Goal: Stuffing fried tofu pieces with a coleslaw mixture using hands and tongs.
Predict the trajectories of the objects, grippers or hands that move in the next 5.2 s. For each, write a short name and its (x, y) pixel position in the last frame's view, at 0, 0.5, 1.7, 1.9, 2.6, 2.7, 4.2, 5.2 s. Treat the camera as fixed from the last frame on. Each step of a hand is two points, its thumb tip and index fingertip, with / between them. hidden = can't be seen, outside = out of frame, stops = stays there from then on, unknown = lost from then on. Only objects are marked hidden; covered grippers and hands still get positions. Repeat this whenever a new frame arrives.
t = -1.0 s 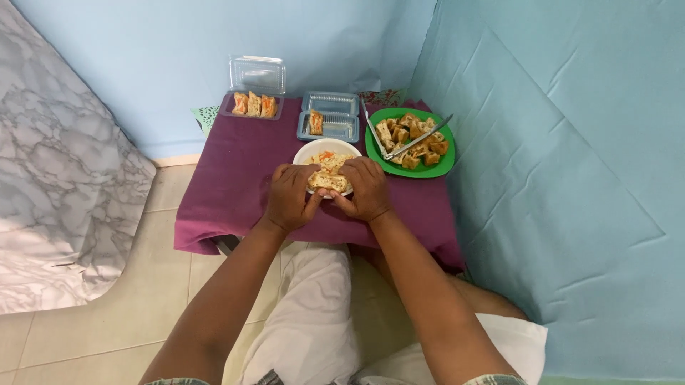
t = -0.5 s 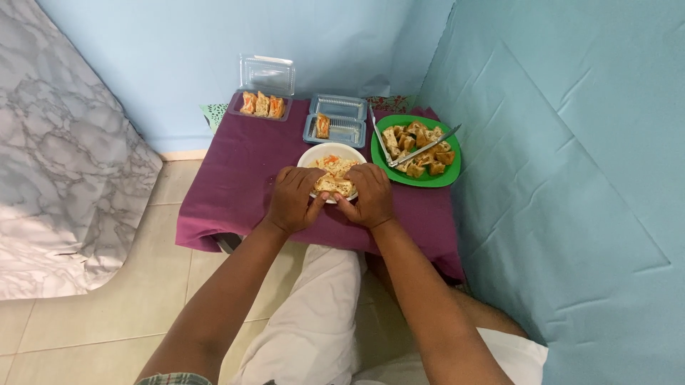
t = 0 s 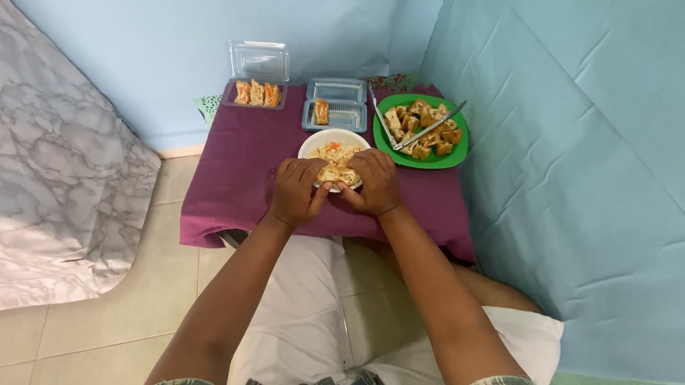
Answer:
fried tofu piece: (338, 175) (341, 175) (335, 159) (338, 156) (337, 149) (336, 149) (329, 139) (324, 134)
left hand: (332, 183)/(328, 161) (333, 182)/(333, 163) (330, 167)/(330, 149) (330, 162)/(328, 150) (328, 156)/(332, 140) (330, 155)/(331, 139) (328, 148)/(326, 131) (323, 141)/(320, 129)
right hand: (336, 185)/(348, 165) (339, 185)/(349, 165) (337, 167)/(345, 150) (342, 162)/(347, 150) (341, 157)/(344, 142) (343, 156)/(346, 138) (369, 136)/(374, 120) (388, 127)/(394, 126)

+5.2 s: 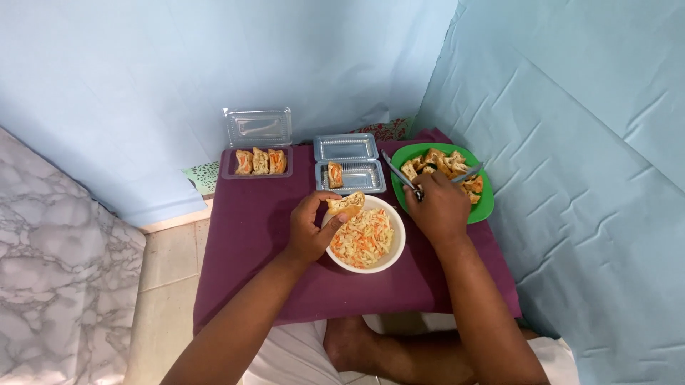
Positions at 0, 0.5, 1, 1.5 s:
metal tongs: (441, 186) (392, 165) stops
right hand: (411, 185)/(418, 184) (374, 187)/(377, 181) (372, 198)/(375, 197) (363, 202)/(392, 152)

